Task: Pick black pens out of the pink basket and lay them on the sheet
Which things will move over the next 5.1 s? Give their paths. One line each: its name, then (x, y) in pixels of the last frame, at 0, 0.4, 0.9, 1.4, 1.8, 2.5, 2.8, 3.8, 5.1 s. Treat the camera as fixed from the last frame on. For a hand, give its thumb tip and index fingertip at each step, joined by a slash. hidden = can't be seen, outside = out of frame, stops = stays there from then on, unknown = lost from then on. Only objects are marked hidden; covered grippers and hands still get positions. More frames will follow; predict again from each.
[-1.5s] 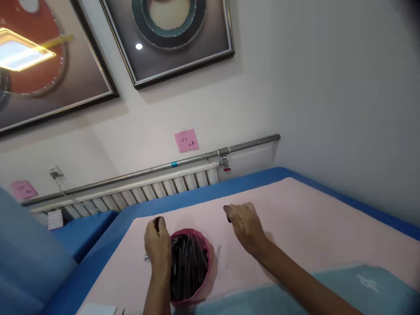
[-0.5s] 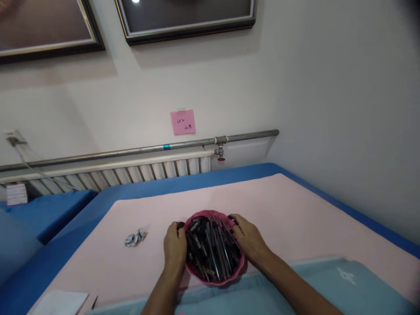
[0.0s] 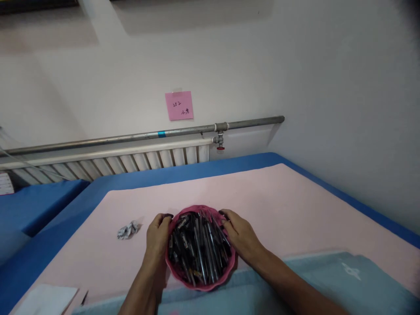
black pen: hidden hidden hidden hidden hidden hidden (166, 225) (177, 226) (177, 227)
left hand: (173, 216)/(175, 220) (160, 215)/(163, 215) (174, 223)/(177, 223) (176, 232)/(172, 239) (183, 239)/(175, 240) (174, 230)/(175, 239) (163, 216)/(165, 218) (169, 217)/(165, 216) (169, 217)/(167, 217)
right hand: (225, 218)/(217, 214) (220, 226)/(213, 223) (205, 250)/(202, 241) (205, 254)/(202, 243) (206, 253)/(200, 238) (212, 248)/(201, 233) (213, 243)/(202, 237) (212, 243)/(201, 239) (213, 244)/(203, 243)

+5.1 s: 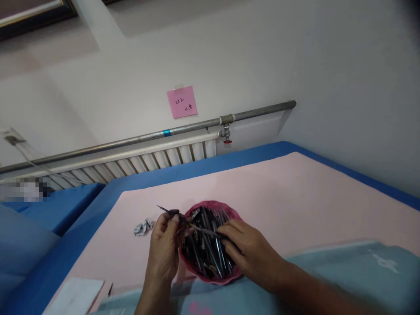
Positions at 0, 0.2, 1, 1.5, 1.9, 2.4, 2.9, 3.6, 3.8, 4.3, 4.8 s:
black pen: (189, 223) (189, 223) (190, 223) (211, 231) (174, 217) (155, 214) (162, 216) (171, 217) (178, 217) (191, 221) (196, 223)
left hand: (180, 213)/(178, 214) (181, 213)/(178, 214) (184, 214)/(181, 217) (212, 228)/(213, 224) (169, 211)/(170, 208) (148, 209)/(149, 200) (157, 210)/(162, 203) (167, 211)/(174, 206) (175, 213)/(181, 209) (201, 223)/(200, 215) (205, 225)/(203, 215)
right hand: (226, 238)/(216, 237) (227, 238)/(217, 239) (225, 238)/(215, 234) (223, 236)/(219, 234) (235, 218)/(229, 220) (240, 211)/(237, 213) (243, 224)/(235, 224) (240, 224)/(233, 223) (239, 221)/(235, 214) (229, 237)/(228, 231) (226, 238)/(225, 238)

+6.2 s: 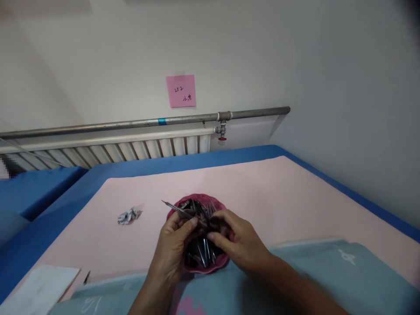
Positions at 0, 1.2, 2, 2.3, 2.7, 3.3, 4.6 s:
black pen: (187, 215) (189, 215) (208, 197) (208, 199) (206, 199) (195, 214) (189, 223)
black pen tip piece: hidden hidden hidden hidden (164, 223) (161, 210) (167, 210)
left hand: (199, 216)/(196, 209) (202, 222)/(201, 211) (171, 223)/(171, 225) (178, 232)/(173, 233) (167, 224)/(169, 226) (159, 211)/(158, 209) (166, 204)/(164, 207)
right hand: (214, 232)/(210, 224) (213, 237)/(205, 229) (222, 216)/(215, 208) (222, 216)/(215, 210) (220, 217)/(214, 211) (221, 220)/(210, 217) (211, 233)/(205, 231)

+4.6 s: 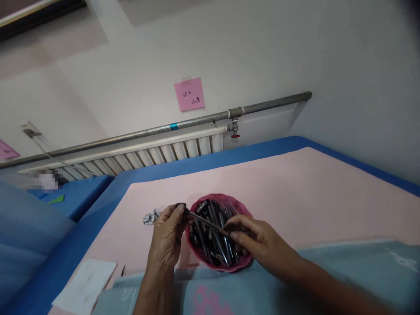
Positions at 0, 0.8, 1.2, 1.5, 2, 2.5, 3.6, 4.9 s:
black pen: (208, 223) (194, 219) (185, 232) (187, 233) (189, 233) (189, 234) (190, 236) (207, 223)
left hand: (185, 205)/(184, 208) (184, 203)/(186, 203) (184, 203)/(188, 204) (187, 205)/(192, 205) (190, 205)/(195, 209) (190, 206)/(193, 216) (193, 206)/(196, 218) (217, 219)/(223, 225)
right hand: (232, 233)/(225, 231) (241, 213)/(237, 213) (251, 211)/(244, 211) (249, 222)/(238, 222) (241, 229)/(235, 227) (241, 229)/(231, 225) (238, 231)/(236, 234) (243, 210)/(239, 208)

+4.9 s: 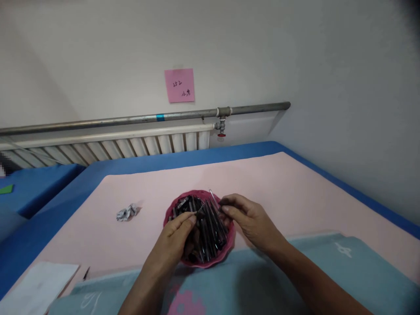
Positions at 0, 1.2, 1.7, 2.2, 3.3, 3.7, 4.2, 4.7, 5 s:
black pen: (187, 219) (201, 234) (202, 235) (202, 237) (202, 234) (201, 234) (202, 235) (191, 219) (185, 221)
left hand: (198, 215)/(203, 221) (212, 234)/(209, 242) (215, 236)/(209, 243) (216, 240)/(209, 247) (215, 234)/(209, 243) (213, 235)/(208, 244) (214, 238)/(212, 248) (202, 219)/(202, 219) (186, 208)/(183, 208)
right hand: (223, 206)/(220, 205) (224, 228)/(218, 216) (222, 230)/(217, 222) (223, 235)/(217, 232) (220, 230)/(211, 218) (222, 229)/(210, 219) (220, 226)/(210, 226) (218, 214)/(214, 216) (203, 250)/(200, 248)

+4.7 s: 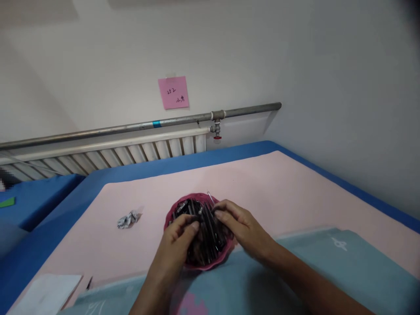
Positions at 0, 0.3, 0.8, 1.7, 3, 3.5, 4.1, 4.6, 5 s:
black pen: (189, 222) (184, 225) (171, 222) (205, 208) (198, 219) (206, 212) (204, 213) (197, 219) (195, 219)
black pen tip piece: hidden (175, 203) (161, 202) (197, 188) (186, 201) hidden hidden hidden hidden
pen cap: hidden hidden hidden hidden (163, 226) (162, 215) (169, 216) (173, 220) (173, 221)
left hand: (199, 222)/(200, 222) (184, 212)/(181, 212) (169, 207)/(168, 209) (170, 222)/(168, 226) (166, 212)/(162, 219) (166, 215)/(164, 204) (169, 216)/(169, 210) (173, 221)/(175, 216) (173, 222)/(176, 218)
right hand: (214, 216)/(212, 218) (202, 252)/(199, 251) (214, 220)/(210, 223) (212, 222)/(206, 216) (207, 236)/(199, 230) (217, 218)/(207, 216) stops

